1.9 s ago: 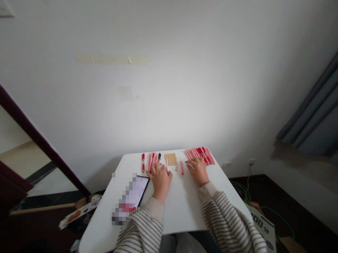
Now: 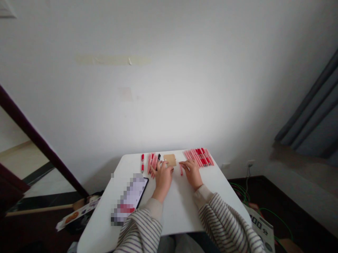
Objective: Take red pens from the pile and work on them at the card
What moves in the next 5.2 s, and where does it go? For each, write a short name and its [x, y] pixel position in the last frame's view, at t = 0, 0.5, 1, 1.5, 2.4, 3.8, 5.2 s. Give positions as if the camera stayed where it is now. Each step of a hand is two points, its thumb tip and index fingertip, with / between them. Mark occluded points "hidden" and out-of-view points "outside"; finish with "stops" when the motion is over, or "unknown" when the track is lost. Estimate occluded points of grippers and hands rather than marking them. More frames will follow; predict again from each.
small pink pen tip: [174, 169] [174, 168] [175, 168] [175, 168] [175, 169] [170, 170] [168, 181]
left hand: [172, 171]/[175, 169] [172, 170]/[173, 169] [173, 170]/[174, 169] [173, 170]/[174, 169] [175, 169]/[174, 168] [171, 169]/[172, 169] [166, 168]/[167, 168]
right hand: [183, 163]/[179, 162] [182, 165]/[181, 165] [181, 166]/[180, 165] [181, 167]/[179, 167] [179, 170]/[178, 168] [183, 171]/[178, 172] [179, 170]/[176, 168]

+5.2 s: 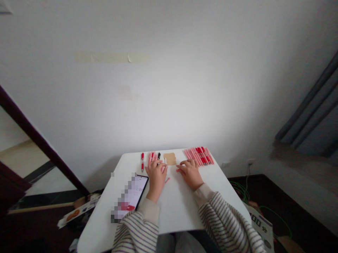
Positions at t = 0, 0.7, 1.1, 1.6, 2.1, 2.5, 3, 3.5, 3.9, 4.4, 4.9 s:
small pink pen tip: [167, 180] [169, 177] [171, 181] [171, 172] [173, 170] stops
left hand: [165, 167]/[166, 167] [169, 173]/[171, 172] [168, 179]/[172, 178] [169, 172]/[169, 171] stops

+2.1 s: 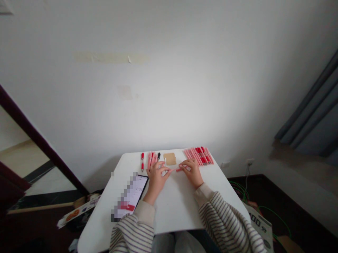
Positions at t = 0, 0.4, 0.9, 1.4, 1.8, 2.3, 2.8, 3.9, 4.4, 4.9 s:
pink pen grip section: [179, 170] [179, 170] [179, 170] [179, 169] [179, 170] [179, 171] [178, 167] [182, 161] stops
left hand: [170, 171]/[170, 170] [169, 170]/[170, 170] [169, 170]/[170, 169] [169, 170]/[170, 169] [171, 171]/[171, 171] [168, 170]/[169, 169] [170, 170]/[170, 169] [166, 172]/[165, 168] [164, 170]/[165, 167] [162, 167]/[163, 166]
right hand: [180, 165]/[179, 167] [181, 164]/[180, 165] [181, 163]/[180, 166] [180, 165]/[178, 167] [177, 169]/[176, 168] [180, 169]/[178, 169] [180, 166]/[179, 165] [182, 163]/[182, 161] [182, 163]/[182, 162] [187, 162]/[185, 160]

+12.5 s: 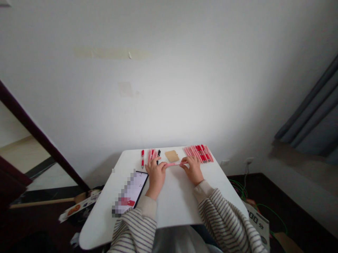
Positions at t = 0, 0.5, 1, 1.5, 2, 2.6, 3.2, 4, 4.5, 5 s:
small brown card: [172, 156] [172, 156] [172, 156] [172, 156] [172, 156] [172, 156] [171, 157] [171, 164] stops
pink pen barrel: [173, 164] [174, 165] [174, 164] [175, 163] [186, 162] [190, 163] [187, 159] stops
left hand: [167, 165]/[167, 165] [167, 165]/[168, 165] [167, 164]/[168, 166] [167, 164]/[167, 162] [171, 169]/[169, 163] stops
right hand: [180, 163]/[181, 162] [181, 162]/[182, 165] [181, 163]/[181, 165] [181, 162]/[183, 163] [197, 154]/[195, 157] [202, 153]/[198, 159] [190, 156]/[191, 158] [181, 161]/[181, 166] stops

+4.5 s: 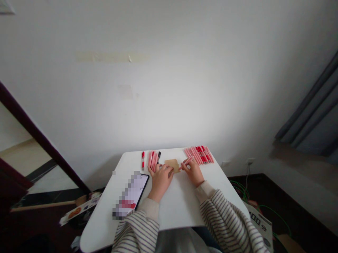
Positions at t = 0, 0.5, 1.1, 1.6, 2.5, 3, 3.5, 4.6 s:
pink pen barrel: [187, 162] [187, 162] [194, 160] [194, 163] [191, 153] [187, 154] stops
left hand: [173, 172]/[174, 169] [172, 172]/[174, 169] [171, 171]/[172, 163] [171, 171]/[172, 163] [184, 172]/[186, 165] [185, 171]/[187, 165] [175, 167]/[176, 162] [157, 166]/[158, 162]
right hand: [181, 163]/[182, 167] [182, 162]/[183, 166] [192, 157]/[191, 158] [202, 153]/[197, 165] [193, 154]/[191, 152] [191, 153]/[190, 155] [188, 157]/[185, 155] [181, 166]/[177, 165]

